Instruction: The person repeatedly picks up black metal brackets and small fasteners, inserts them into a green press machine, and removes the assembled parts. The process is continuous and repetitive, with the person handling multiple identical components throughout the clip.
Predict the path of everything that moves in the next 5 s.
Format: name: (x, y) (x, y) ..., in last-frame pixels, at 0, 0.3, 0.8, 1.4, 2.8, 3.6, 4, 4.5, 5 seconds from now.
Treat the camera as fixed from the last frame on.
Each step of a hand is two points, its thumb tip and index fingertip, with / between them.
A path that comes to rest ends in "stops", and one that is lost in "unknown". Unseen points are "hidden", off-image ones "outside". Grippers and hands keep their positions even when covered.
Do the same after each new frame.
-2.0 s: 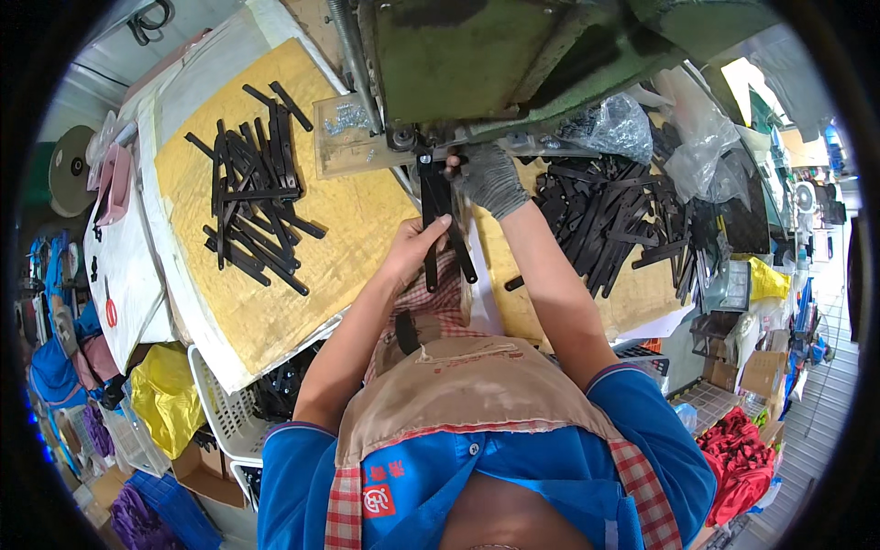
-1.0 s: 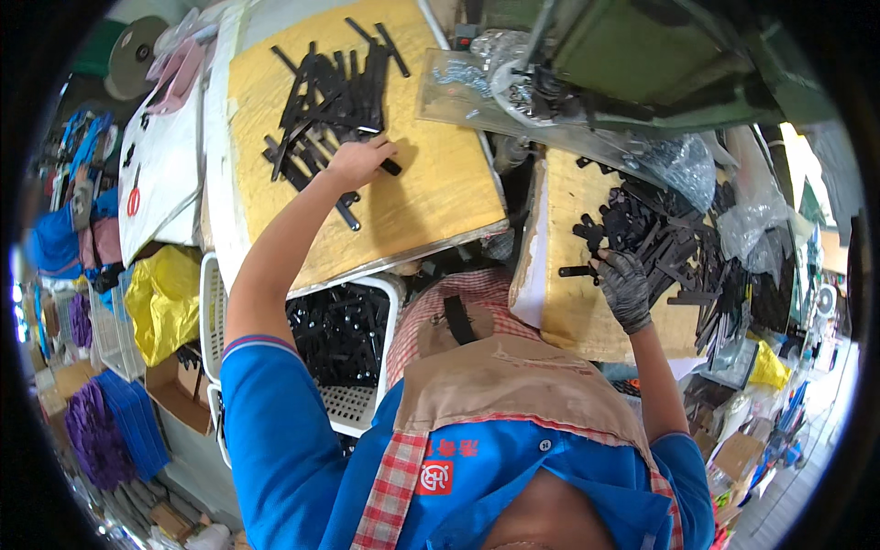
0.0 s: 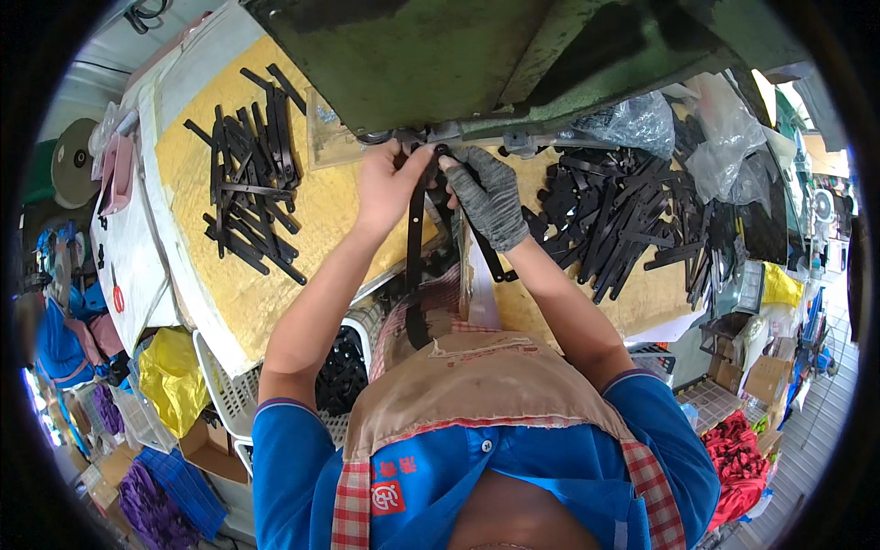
long black metal strip: (474, 220) (471, 217) (460, 216) (453, 216) (453, 216) (453, 216) (453, 216) (453, 216) (446, 218)
small black angle bracket: hidden hidden hidden (576, 188) (499, 166) (507, 169) (461, 144) (447, 140) (449, 150)
left hand: (428, 151)/(423, 165) (430, 152)/(431, 166) (401, 136)/(394, 135) (400, 84)/(399, 76) (411, 150)/(404, 143) (433, 147)/(421, 143) (371, 199)/(373, 196) (386, 180)/(394, 164) (428, 171)/(382, 148)
right hand: (445, 165)/(444, 169) (440, 154)/(435, 156) (426, 157)/(423, 153) (568, 194)/(578, 181) (504, 172)/(502, 167) (513, 176)/(511, 167) (459, 148)/(460, 142) (429, 137)/(438, 117) (462, 121)/(454, 124)

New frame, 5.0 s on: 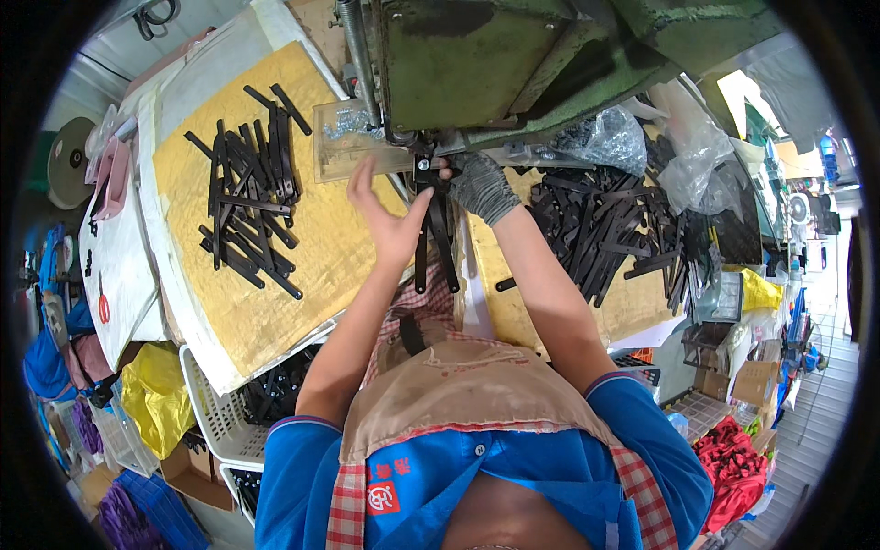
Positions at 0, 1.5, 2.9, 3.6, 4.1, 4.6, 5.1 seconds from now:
long black metal strip: hidden (314, 287) (412, 230) (412, 230) (412, 230) (400, 227) (402, 231)
long black metal strip: (509, 283) (519, 276) (436, 231) (436, 231) (436, 231) (415, 232) (409, 238)
small black angle bracket: hidden hidden (544, 219) (476, 181) (436, 164) stops
left hand: (424, 188)/(383, 166) (318, 277)/(331, 276) (389, 153)/(389, 136) (430, 166)/(417, 162) (370, 158)/(361, 151) (414, 160)/(409, 159) (408, 226)/(415, 238)
right hand: (453, 145)/(445, 147) (530, 282)/(528, 269) (537, 227)/(542, 213) (477, 181)/(477, 174) (422, 150)/(424, 160) (456, 144)/(442, 150) (466, 144)/(450, 149)

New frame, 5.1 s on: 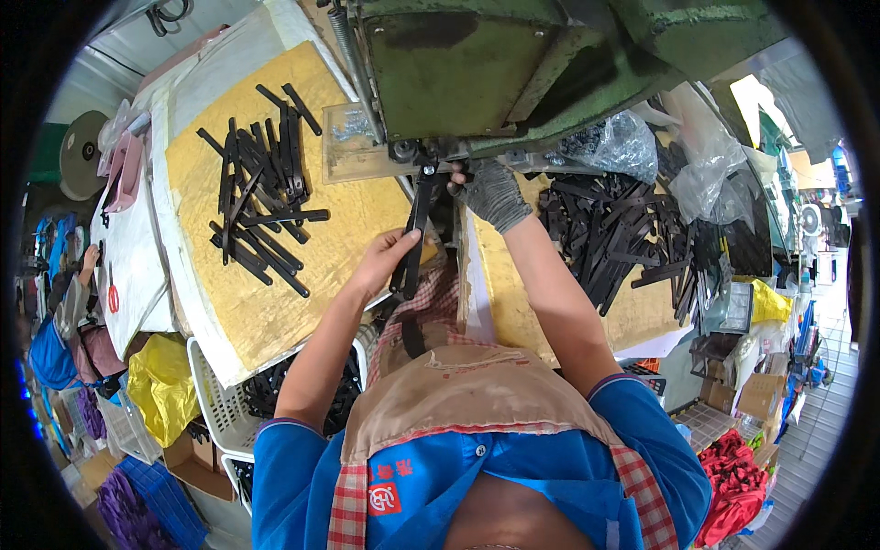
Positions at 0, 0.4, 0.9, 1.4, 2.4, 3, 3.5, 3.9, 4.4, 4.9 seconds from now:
long black metal strip: (410, 234) (360, 260) hidden hidden hidden hidden hidden hidden hidden hidden
long black metal strip: (415, 241) (374, 269) hidden hidden hidden hidden hidden hidden hidden hidden
small black angle bracket: (448, 172) (320, 185) hidden hidden hidden hidden hidden hidden hidden hidden
long black metal strip: (286, 216) (286, 216) (287, 217) (417, 233) (414, 232) (407, 232) (407, 232) (407, 232) (407, 232) (429, 233)
long black metal strip: hidden hidden hidden (527, 227) (457, 220) (448, 236) stops
small black angle bracket: hidden hidden hidden hidden hidden (511, 224) (501, 203) (484, 190) (447, 167) (451, 170)
left hand: (416, 229)/(423, 240) (369, 267)/(381, 260) (305, 216)/(307, 204) (417, 189)/(415, 188) (411, 185)/(408, 186) (402, 118)/(404, 111) (424, 168)/(418, 171) (346, 144)/(340, 133) (354, 156)/(348, 147) (437, 176)/(416, 153)
right hand: (476, 148)/(460, 153) (582, 258)/(583, 222) (579, 250)/(571, 233) (525, 232)/(528, 225) (460, 223)/(466, 217) (527, 246)/(543, 222) (505, 216)/(508, 196) (492, 187)/(496, 192) (433, 149)/(436, 137) (477, 147)/(465, 148)

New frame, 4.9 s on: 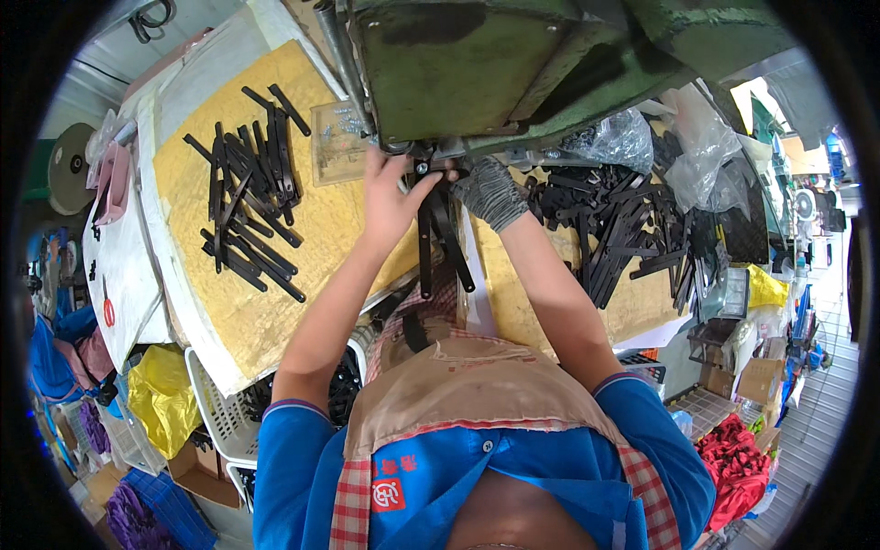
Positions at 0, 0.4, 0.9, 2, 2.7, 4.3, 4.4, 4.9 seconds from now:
long black metal strip: (425, 234) (427, 234) (257, 343) hidden hidden hidden hidden hidden
long black metal strip: (451, 236) (452, 237) (277, 340) hidden hidden hidden hidden hidden
long black metal strip: hidden hidden hidden (406, 216) (418, 237) (413, 249) (412, 250) (413, 239)
long black metal strip: hidden hidden hidden (482, 243) (450, 236) (434, 251) (434, 252) (433, 238)
small black angle bracket: hidden hidden hidden hidden (509, 193) (433, 178) (434, 178) (431, 165)
left hand: (431, 174)/(409, 151) (441, 227)/(455, 238) (317, 300)/(310, 294) (404, 204)/(404, 221) (416, 113)/(413, 106) (427, 213)/(418, 205) (427, 215)/(418, 210) (348, 199)/(348, 218)
right hand: (470, 142)/(458, 144) (470, 147)/(457, 151) (575, 225)/(580, 195) (462, 203)/(463, 205) (510, 206)/(517, 190) (432, 199)/(429, 218) (431, 203)/(430, 219) (430, 179)/(434, 164)

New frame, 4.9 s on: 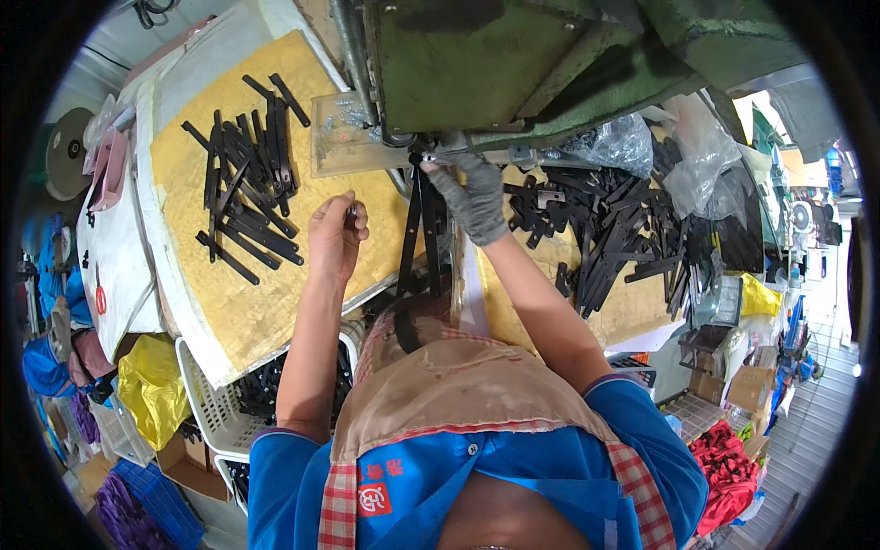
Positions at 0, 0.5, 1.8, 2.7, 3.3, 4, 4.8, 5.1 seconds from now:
long black metal strip: hidden hidden hidden (304, 238) (427, 224) (397, 252) (411, 236) (409, 237)
long black metal strip: hidden hidden hidden (548, 276) (455, 236) (492, 239) (462, 235) (456, 229)
left hand: (346, 191)/(346, 211) (426, 237)/(428, 259) (297, 263)/(297, 252) (318, 242)/(324, 233) (402, 187)/(392, 191) (388, 221)/(371, 214) (413, 176)/(407, 182) (410, 178)/(404, 183)
right hand: (430, 173)/(435, 158) (446, 162)/(444, 161) (555, 257)/(558, 229) (547, 243)/(548, 234) (460, 191)/(455, 197) (496, 206)/(490, 209) (447, 193)/(449, 194) (436, 188)/(436, 178)

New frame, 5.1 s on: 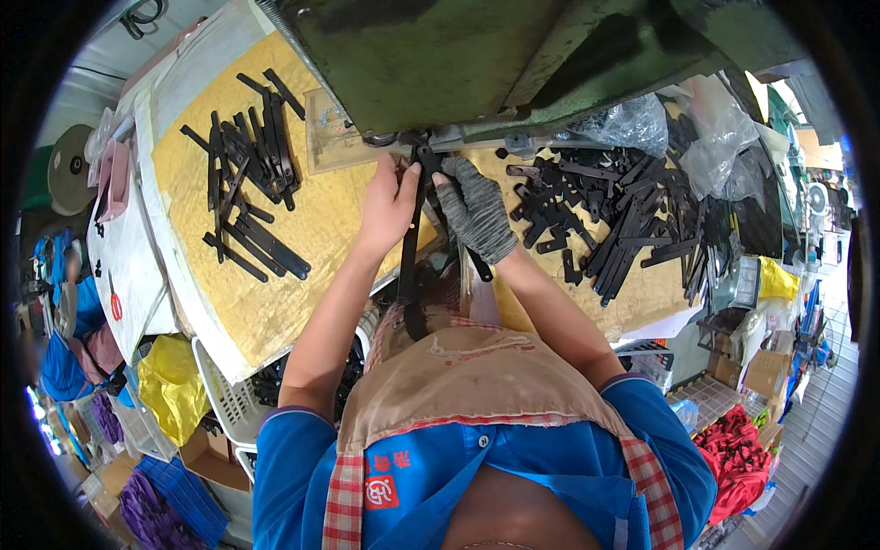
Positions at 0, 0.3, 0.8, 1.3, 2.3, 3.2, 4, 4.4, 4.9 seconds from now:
long black metal strip: (410, 231) (418, 222) (418, 222) (418, 222) (427, 220) (264, 335) hidden hidden hidden
long black metal strip: (459, 220) (450, 225) (447, 224) (447, 224) (448, 220) (288, 326) hidden hidden hidden
small black angle bracket: hidden (526, 173) (534, 174) (495, 171) (446, 150) hidden hidden hidden hidden
long black metal strip: hidden hidden hidden hidden hidden (266, 249) (273, 242) (356, 237) (417, 228)
long black metal strip: hidden hidden hidden hidden hidden hidden hidden (577, 267) (451, 207)
left hand: (411, 167)/(405, 173) (390, 136)/(384, 128) (405, 95)/(404, 86) (415, 158)/(410, 149) (426, 158)/(402, 140) (329, 290)/(312, 280) (286, 261)/(292, 249) (363, 226)/(361, 220) (416, 166)/(414, 174)
right hand: (437, 177)/(438, 167) (432, 181)/(438, 170) (532, 184)/(539, 168) (490, 175)/(497, 160) (461, 127)/(453, 130) (619, 239)/(636, 234) (649, 247)/(651, 236) (579, 254)/(588, 235) (457, 216)/(455, 231)

